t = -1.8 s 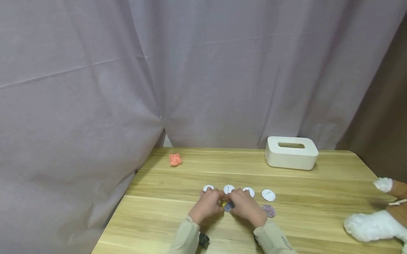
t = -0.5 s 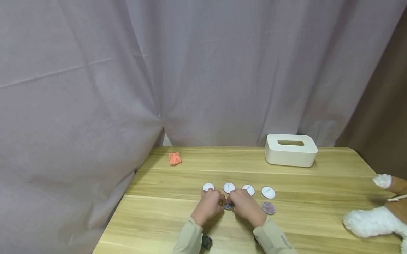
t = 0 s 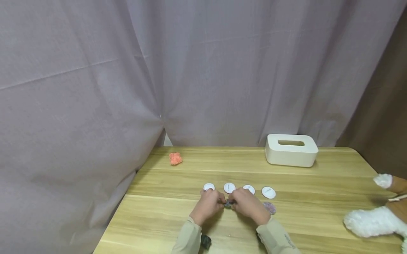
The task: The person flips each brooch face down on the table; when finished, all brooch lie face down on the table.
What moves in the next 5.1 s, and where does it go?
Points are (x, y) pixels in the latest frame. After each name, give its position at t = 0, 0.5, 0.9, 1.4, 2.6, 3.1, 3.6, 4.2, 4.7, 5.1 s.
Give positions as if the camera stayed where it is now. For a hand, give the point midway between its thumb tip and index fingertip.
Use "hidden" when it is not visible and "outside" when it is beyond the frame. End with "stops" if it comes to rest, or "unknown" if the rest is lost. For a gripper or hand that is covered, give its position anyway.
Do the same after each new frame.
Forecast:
left hand: (231, 205) (232, 201) (232, 201) (232, 199) (231, 204) (234, 201) (248, 200) (252, 206) stops
right hand: (240, 204) (239, 198) (239, 199) (239, 199) (239, 202) (240, 200) (250, 202) (260, 209) stops

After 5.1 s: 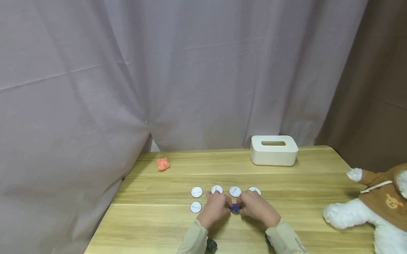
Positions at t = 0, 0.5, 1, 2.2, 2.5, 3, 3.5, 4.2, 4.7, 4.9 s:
left hand: (237, 208) (238, 206) (239, 205) (240, 208) (240, 208) (243, 203) (250, 206) (257, 211) stops
right hand: (248, 210) (248, 209) (248, 207) (247, 204) (247, 205) (248, 202) (256, 204) (267, 211) stops

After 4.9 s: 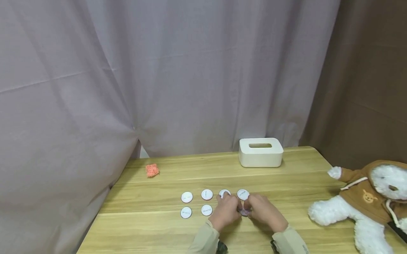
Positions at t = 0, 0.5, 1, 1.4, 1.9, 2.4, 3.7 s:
left hand: (246, 212) (247, 212) (247, 210) (249, 207) (247, 206) (249, 209) (244, 203)
right hand: (253, 212) (255, 211) (255, 209) (258, 207) (256, 204) (255, 209) (246, 202)

